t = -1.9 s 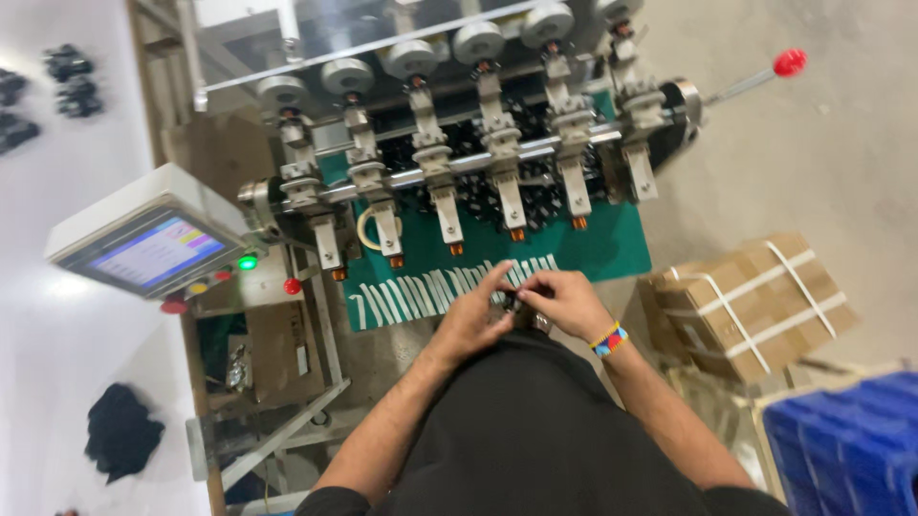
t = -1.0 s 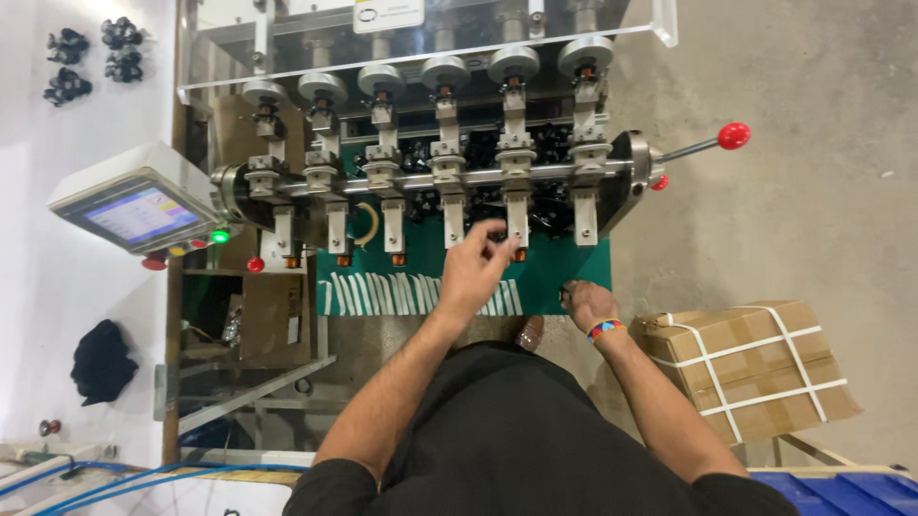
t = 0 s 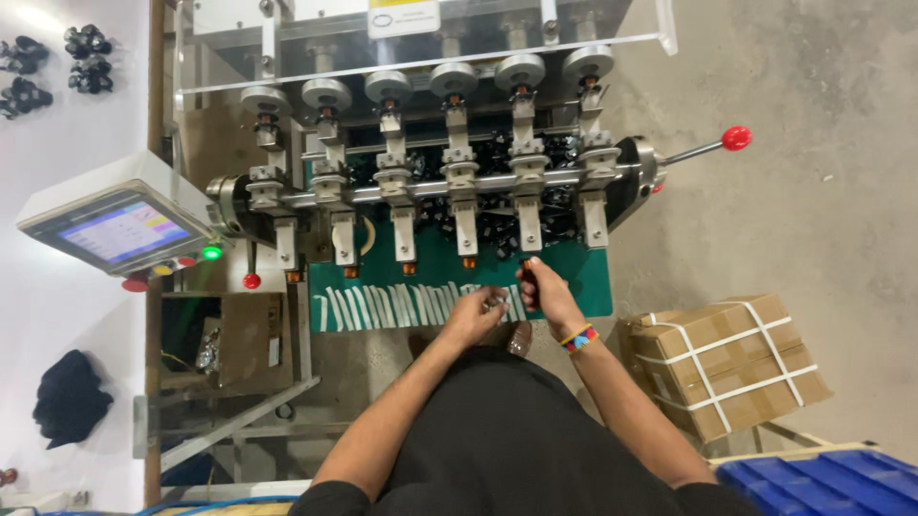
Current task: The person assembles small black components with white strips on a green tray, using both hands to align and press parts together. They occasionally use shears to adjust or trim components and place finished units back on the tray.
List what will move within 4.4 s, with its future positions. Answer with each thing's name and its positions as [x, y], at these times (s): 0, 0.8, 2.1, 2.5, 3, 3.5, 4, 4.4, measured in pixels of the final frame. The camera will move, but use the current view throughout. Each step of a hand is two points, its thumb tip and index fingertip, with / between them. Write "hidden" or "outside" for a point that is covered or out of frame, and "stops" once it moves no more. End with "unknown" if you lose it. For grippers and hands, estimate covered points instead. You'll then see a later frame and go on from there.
black bobbin with copper winding: [528, 267] [415, 324] [457, 307] [447, 311] [415, 309] [428, 315] [461, 312] [491, 320]
white tape strip: [517, 301] [517, 301] [480, 329] [480, 308] [453, 318] [455, 315] hidden hidden
left hand: [508, 306]/[507, 294] [431, 331]/[443, 310] [470, 322]/[461, 298] [464, 322]/[468, 296] [435, 315]/[443, 298] [438, 327]/[452, 298] [475, 332]/[469, 278] [503, 322]/[501, 309]
right hand: [532, 263]/[521, 280] [456, 332]/[454, 336] [491, 324]/[487, 316] [476, 314]/[475, 289] [466, 328]/[465, 326] [472, 309]/[473, 296] [485, 309]/[486, 302] [508, 334]/[505, 313]

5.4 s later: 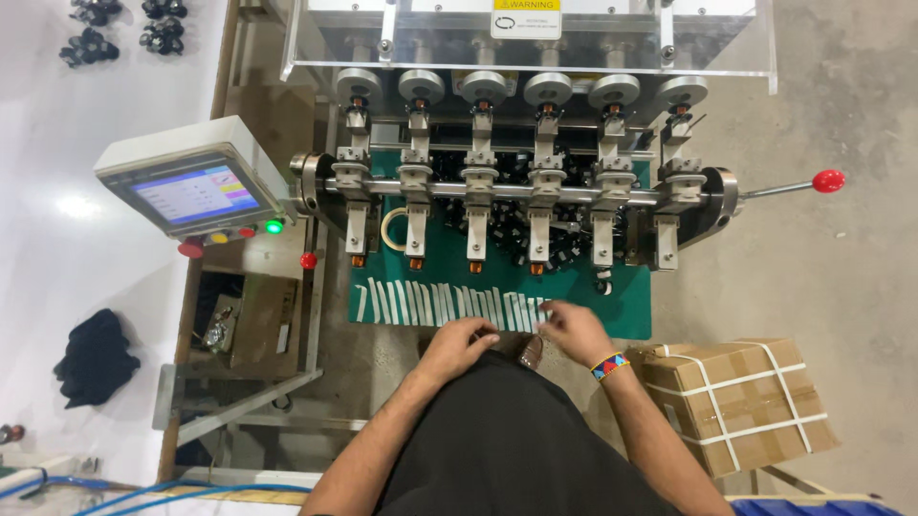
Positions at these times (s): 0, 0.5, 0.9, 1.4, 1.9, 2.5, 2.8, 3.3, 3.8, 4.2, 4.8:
black bobbin with copper winding: [538, 268] [538, 268] [538, 268] [538, 268] [538, 268] [538, 268] [534, 268] [496, 337] [480, 299] [491, 313] [493, 316]
small metal shears: [568, 225] [535, 168] [511, 127] [513, 127] [568, 227] [568, 227] hidden hidden hidden hidden hidden
left hand: [496, 341]/[492, 332] [458, 350]/[458, 339] [442, 358]/[440, 344] [442, 356]/[440, 344] [523, 288]/[559, 269] [499, 277]/[499, 283] [524, 300]/[528, 305] [489, 349]/[500, 321] [486, 316]/[489, 290] [491, 329]/[495, 307] [486, 329]/[481, 311]
right hand: [541, 314]/[544, 304] [509, 117]/[506, 92] [510, 134]/[516, 134] [512, 134]/[518, 130] [569, 296]/[568, 288] [552, 319]/[552, 298] [530, 263]/[513, 275] [506, 319]/[510, 349] [500, 340]/[493, 347] [510, 324]/[511, 326] [546, 307]/[546, 291]

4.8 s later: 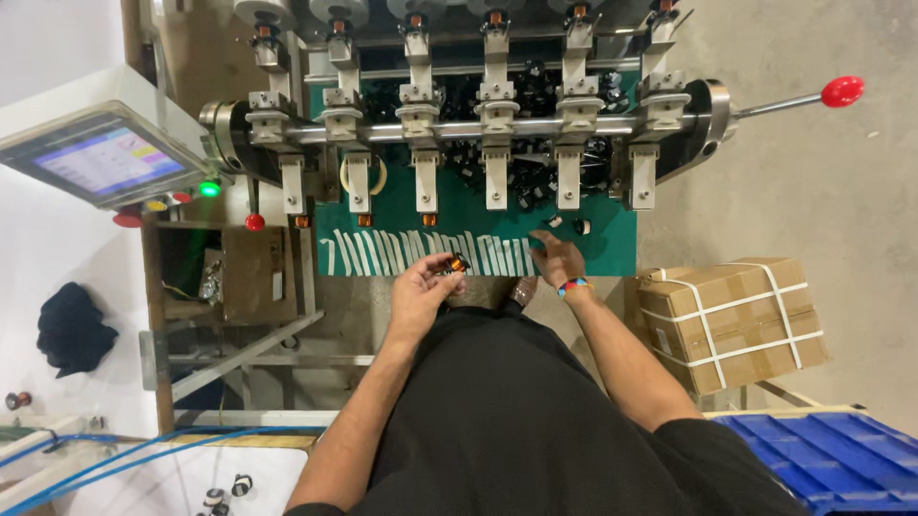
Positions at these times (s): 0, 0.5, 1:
black bobbin with copper winding: [453, 265] [458, 265] [415, 258]
white tape strip: [529, 257] [481, 296] [456, 269]
right hand: [522, 245]/[523, 228] [489, 282]/[485, 269] [463, 293]/[461, 296]

